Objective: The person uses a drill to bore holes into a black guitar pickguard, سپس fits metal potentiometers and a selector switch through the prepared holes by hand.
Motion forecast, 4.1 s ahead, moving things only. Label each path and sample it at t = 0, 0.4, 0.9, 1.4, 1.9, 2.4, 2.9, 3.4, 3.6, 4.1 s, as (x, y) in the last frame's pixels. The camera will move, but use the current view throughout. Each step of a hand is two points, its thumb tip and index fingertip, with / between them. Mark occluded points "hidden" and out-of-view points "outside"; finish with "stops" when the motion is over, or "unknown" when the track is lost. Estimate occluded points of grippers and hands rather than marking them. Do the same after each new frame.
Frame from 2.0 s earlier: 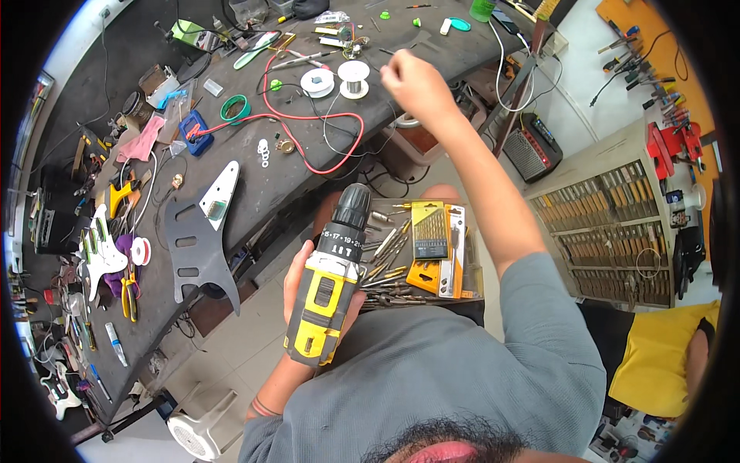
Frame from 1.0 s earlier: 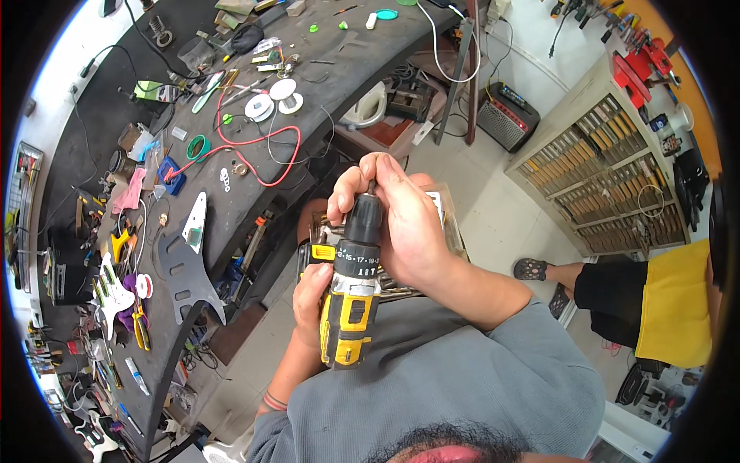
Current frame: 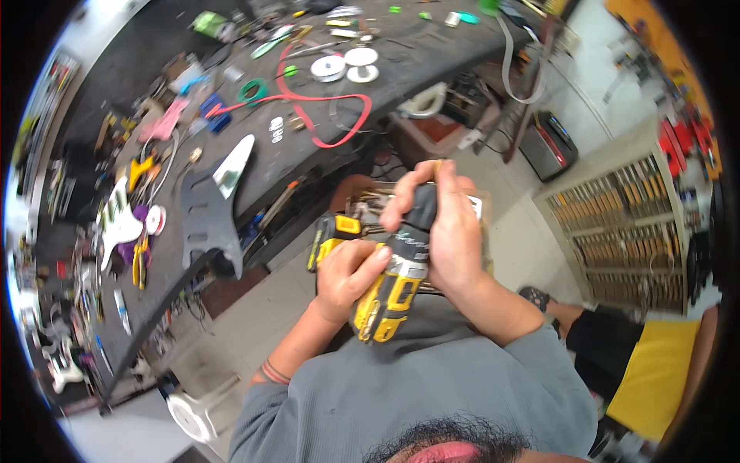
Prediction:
yellow and black cordless drill: (393, 272) (361, 272) (191, 332) (161, 332) (293, 296) (312, 291) (136, 368) (206, 305) (324, 251) (437, 296)
black guitar pickguard: (213, 211) (213, 211) (213, 206) (198, 216) (410, 257) (440, 251) (211, 181) (201, 189) stops
bronze drill bit: (398, 157) (381, 152) (133, 227) (226, 206) (391, 183) (402, 179) (61, 320) (224, 192) (342, 145) hidden
left hand: (385, 267)/(390, 248) (360, 274)/(344, 242) (203, 311)/(163, 317) (187, 326)/(132, 310) (315, 305)/(257, 251) (335, 302)/(281, 245) (157, 373)/(118, 318) (247, 315)/(230, 277) (314, 267)/(300, 224) (419, 295)/(431, 244)
right hand: (452, 160)/(418, 179) (343, 167)/(324, 164) (238, 146)/(249, 148) (211, 125)/(214, 103) (413, 197)/(403, 151) (429, 192)/(419, 151) (264, 122)/(263, 105) (256, 151)/(252, 136) (347, 116)/(301, 150) (495, 182)/(482, 222)

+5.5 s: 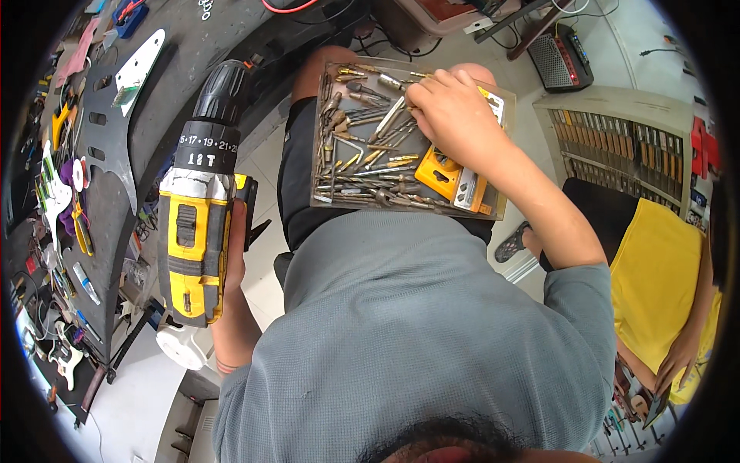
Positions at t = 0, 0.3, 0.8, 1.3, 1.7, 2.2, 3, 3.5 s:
yellow and black cordless drill: (201, 203) (201, 200) (227, 212) (274, 232) (295, 238) (315, 232) (335, 243) (309, 218)
gold drill bit: hidden hidden (408, 150) (415, 88) (394, 101) (414, 113) (364, 59) (345, 41)
left hand: (227, 205)/(199, 180) (229, 206)/(202, 181) (239, 221)/(210, 199) (279, 224)/(253, 184) (308, 224)/(277, 183) (276, 219)/(298, 193) (315, 222)/(316, 214) (265, 207)/(278, 173)
right hand: (422, 111)/(420, 103) (420, 164)/(418, 154) (424, 150)/(420, 144) (449, 54)/(414, 47) (426, 69)/(388, 54) (451, 84)/(381, 107) (452, 89)/(378, 112) (234, 84)/(196, 81)

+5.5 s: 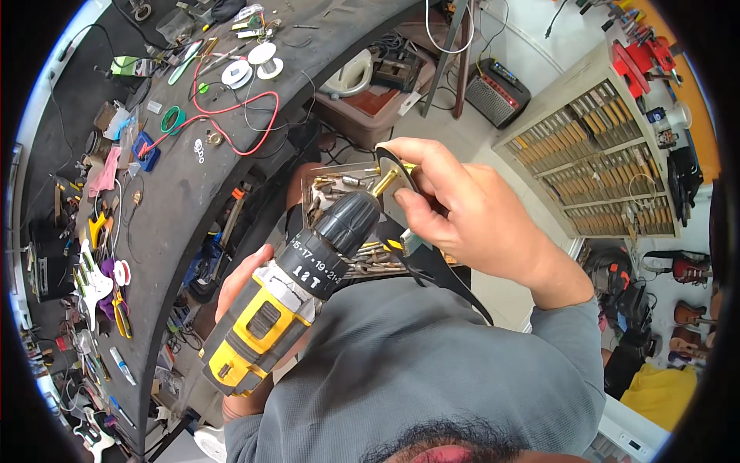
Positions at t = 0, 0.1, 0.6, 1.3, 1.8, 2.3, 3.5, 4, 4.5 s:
yellow and black cordless drill: (287, 296) (283, 293) (283, 298) (286, 298) (294, 294) (297, 290) (217, 271) (325, 288) (356, 288)
black guitar pickguard: (422, 249) (420, 246) (416, 250) (421, 251) (425, 250) (428, 248) (492, 246) (464, 263) (479, 250)
gold drill bit: (384, 183) (382, 181) (382, 188) (386, 191) (391, 187) (395, 183) (317, 152) (461, 200) (479, 216)
left hand: (310, 318)/(249, 251) (309, 316)/(248, 250) (307, 320)/(256, 252) (311, 314)/(266, 250) (310, 309)/(272, 249) (312, 305)/(276, 245) (258, 309)/(182, 229) (334, 322)/(294, 228) (363, 320)/(341, 232)
right hand: (409, 198)/(398, 150) (405, 199)/(393, 151) (403, 196)/(382, 154) (409, 202)/(390, 161) (413, 201)/(398, 160) (414, 192)/(400, 150) (532, 166)/(516, 173) (502, 226)/(472, 206) (484, 226)/(493, 179)

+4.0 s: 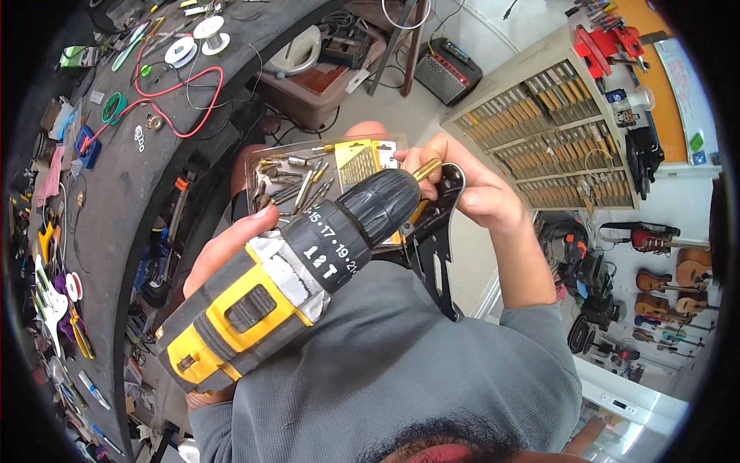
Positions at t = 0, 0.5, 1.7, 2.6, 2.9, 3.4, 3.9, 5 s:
yellow and black cordless drill: (283, 278) (317, 274) (330, 263) (337, 263) (345, 264) (337, 277) (348, 254) (359, 250)
black guitar pickguard: (432, 237) (446, 220) (439, 218) (437, 219) (438, 224) (442, 208) (441, 200) (438, 200)
gold drill bit: (427, 170) (446, 187) (443, 177) (444, 173) (444, 173) (436, 175) (431, 169) (440, 171)
left hand: (297, 314)/(243, 212) (330, 309)/(296, 212) (338, 303)/(315, 207) (355, 301)/(328, 207) (353, 293)/(335, 210) (337, 283)/(325, 219) (349, 263)/(342, 203) (360, 257)/(358, 198)
right hand: (476, 195)/(437, 177) (449, 198)/(458, 148) (444, 195)/(449, 144) (440, 196)/(445, 144) (439, 196)/(442, 143) (451, 177)/(456, 139) (457, 170)/(464, 157) (448, 186)/(450, 156)

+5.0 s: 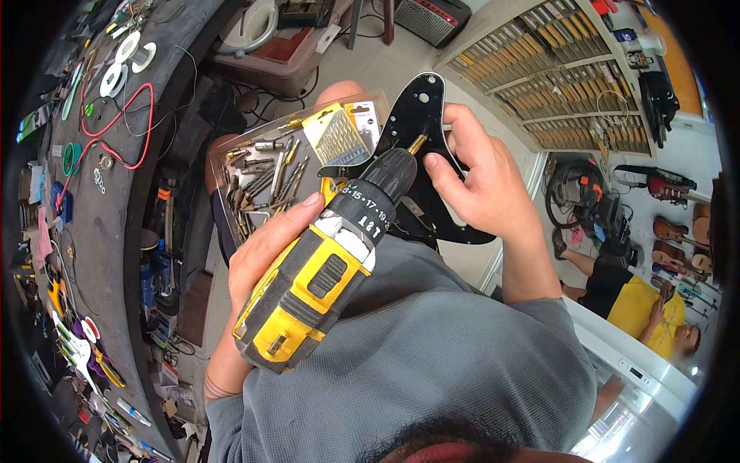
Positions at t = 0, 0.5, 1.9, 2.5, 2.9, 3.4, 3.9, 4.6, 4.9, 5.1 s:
yellow and black cordless drill: (327, 260) (323, 266) (327, 267) (329, 267) (330, 266) (336, 265) (325, 287) (351, 270) stops
black guitar pickguard: (423, 176) (419, 182) (422, 184) (423, 186) (424, 185) (419, 173) (422, 171) (402, 154) stops
gold drill bit: (417, 145) (413, 152) (416, 151) (418, 152) (419, 150) (415, 154) (411, 158) (419, 166) stops
left hand: (332, 264)/(314, 201) (335, 278)/(311, 213) (339, 279)/(316, 212) (341, 278)/(317, 211) (341, 277)/(321, 209) (342, 266)/(330, 203) (329, 285)/(305, 229) (347, 272)/(347, 215) (349, 270)/(350, 213) (351, 270)/(352, 214)
right hand: (434, 157)/(432, 119) (428, 167)/(423, 121) (434, 179)/(427, 121) (437, 177)/(430, 123) (437, 176)/(430, 121) (425, 185)/(416, 138) (438, 162)/(437, 117) (434, 174)/(430, 128) stops

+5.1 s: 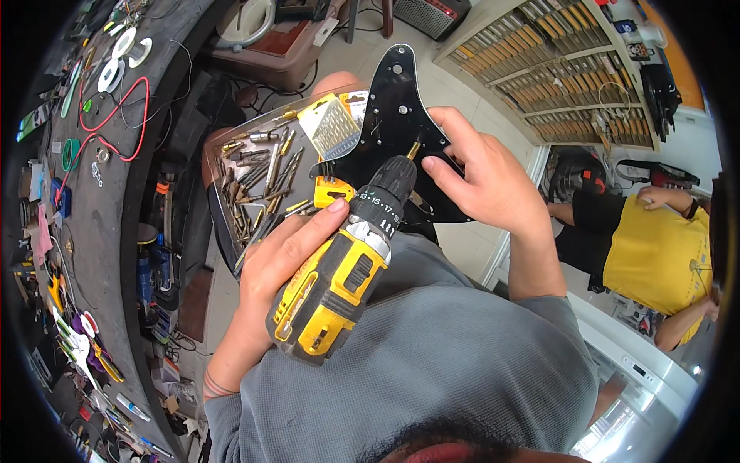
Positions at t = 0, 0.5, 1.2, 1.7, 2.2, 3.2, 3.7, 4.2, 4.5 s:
yellow and black cordless drill: (345, 257) (344, 262) (345, 264) (347, 263) (351, 261) (81, 372) (85, 338) (85, 320) (79, 331)
black guitar pickguard: (395, 141) (395, 144) (397, 147) (399, 148) (382, 149) (352, 140) (348, 129) (302, 145) (268, 175)
left hand: (344, 259)/(343, 199) (343, 264)/(341, 203) (345, 263)/(346, 201) (346, 263)/(348, 200) (347, 266)/(350, 201) (94, 355)/(76, 354) (96, 342)/(63, 333) (100, 342)/(67, 314) (79, 349)/(50, 332)
right hand: (429, 163)/(426, 115) (434, 168)/(427, 124) (436, 171)/(429, 125) (437, 172)/(428, 126) (432, 174)/(421, 132) (433, 115)/(409, 70) (413, 80)/(406, 67) (371, 93)/(357, 85) (327, 115)/(309, 106)

